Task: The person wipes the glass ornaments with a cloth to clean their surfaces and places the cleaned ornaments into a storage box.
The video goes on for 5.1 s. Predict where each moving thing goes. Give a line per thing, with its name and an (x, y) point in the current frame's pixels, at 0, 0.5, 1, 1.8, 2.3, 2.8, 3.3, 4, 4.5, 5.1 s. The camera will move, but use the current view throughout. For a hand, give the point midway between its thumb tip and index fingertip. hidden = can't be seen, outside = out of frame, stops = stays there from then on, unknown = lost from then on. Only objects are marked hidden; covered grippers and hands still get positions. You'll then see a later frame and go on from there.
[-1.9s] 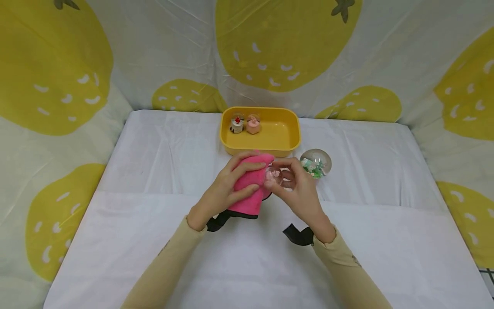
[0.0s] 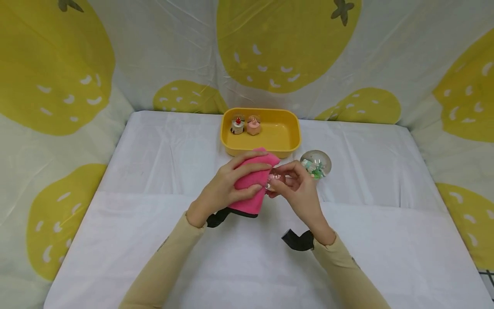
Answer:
pink cleaning cloth: (251, 183) (252, 182) (249, 183) (250, 183) (246, 186) (248, 180) (236, 179) (230, 183) (229, 185) (228, 187)
small glass globe with pale pink base: (273, 180) (275, 178) (274, 179) (276, 177) (272, 180) (277, 173) (277, 172) (275, 138) (269, 126) (268, 123)
left hand: (271, 177) (272, 178) (270, 178) (271, 178) (267, 176) (268, 177) (257, 173) (249, 174) (247, 177) (246, 178)
right hand: (278, 176) (280, 175) (278, 180) (279, 176) (276, 181) (283, 169) (285, 166) (284, 128) (276, 116) (275, 115)

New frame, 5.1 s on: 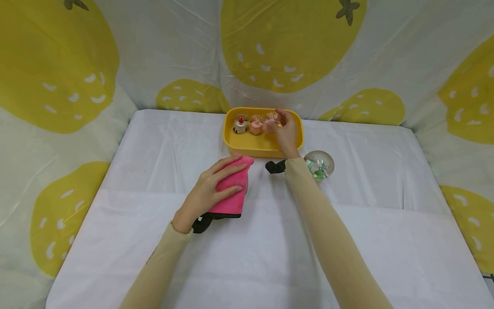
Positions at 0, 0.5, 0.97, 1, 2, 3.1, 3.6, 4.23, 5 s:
right hand: (278, 115) (277, 117) (278, 118) (278, 118) (280, 111) (343, 148) (333, 173) (316, 174) (320, 171)

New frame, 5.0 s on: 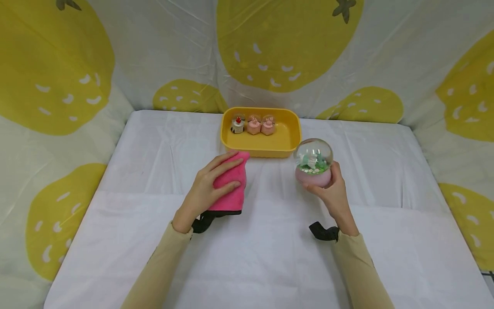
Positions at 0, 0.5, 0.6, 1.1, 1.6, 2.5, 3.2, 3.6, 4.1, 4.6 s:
pink cleaning cloth: (228, 184) (233, 176) (235, 176) (247, 176) (253, 177) (253, 176) (252, 180) (250, 179) (249, 171) (257, 171)
large snow globe with pink base: (314, 163) (280, 177) (279, 177) (273, 177) (273, 178) (271, 176) (269, 180) (268, 179) (266, 172) (277, 176)
left hand: (246, 172) (250, 164) (253, 164) (275, 167) (276, 169) (274, 175) (272, 179) (271, 175) (270, 169) (278, 174)
right hand: (318, 170) (297, 179) (296, 179) (288, 180) (289, 178) (286, 174) (287, 176) (287, 179) (287, 176) (293, 171)

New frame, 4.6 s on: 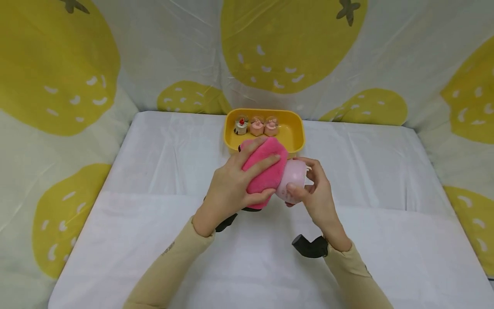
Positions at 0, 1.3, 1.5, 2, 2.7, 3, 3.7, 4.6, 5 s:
pink cleaning cloth: (260, 172) (252, 170) (255, 168) (247, 172) (254, 169) (250, 170) (257, 162) stops
large snow globe with pink base: (280, 176) (271, 174) (275, 174) (267, 178) (275, 173) (270, 173) (278, 173) stops
left hand: (281, 175) (272, 169) (276, 172) (268, 170) (277, 172) (273, 168) (278, 167) (283, 172) (279, 171)
right hand: (296, 172) (287, 178) (290, 172) (281, 184) (293, 167) (287, 179) (296, 169) (294, 173) (289, 172)

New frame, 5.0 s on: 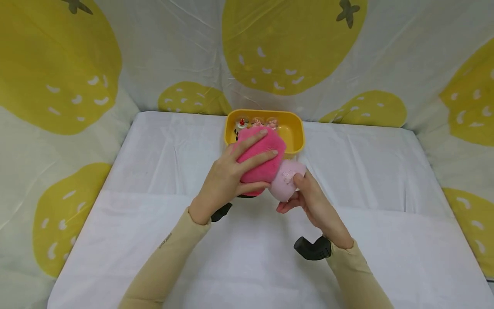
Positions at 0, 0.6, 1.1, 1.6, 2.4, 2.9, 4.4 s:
pink cleaning cloth: (257, 160) (255, 162) (257, 162) (243, 159) (242, 170) (252, 175) (258, 165)
large snow globe with pink base: (276, 173) (275, 173) (274, 181) (278, 181) (287, 175) (282, 176) (287, 171)
left hand: (277, 170) (275, 171) (276, 174) (263, 163) (259, 165) (270, 164) (282, 175)
right hand: (288, 171) (293, 173) (286, 181) (287, 183) (298, 168) (292, 175) (295, 165)

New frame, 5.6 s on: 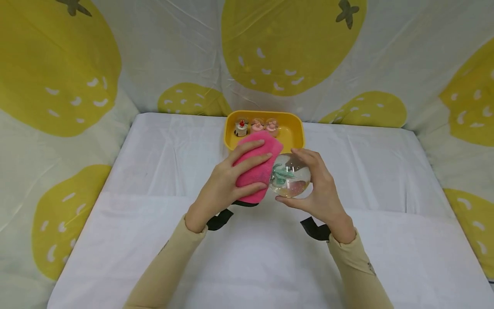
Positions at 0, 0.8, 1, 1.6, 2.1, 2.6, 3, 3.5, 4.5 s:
large snow globe with pink base: (281, 174) (279, 176) (281, 177) (281, 174) (284, 170) (284, 171) (280, 174) (287, 166) (287, 165)
right hand: (290, 175) (289, 176) (289, 176) (289, 175) (292, 166) (293, 166) (291, 176) (299, 159) (298, 158)

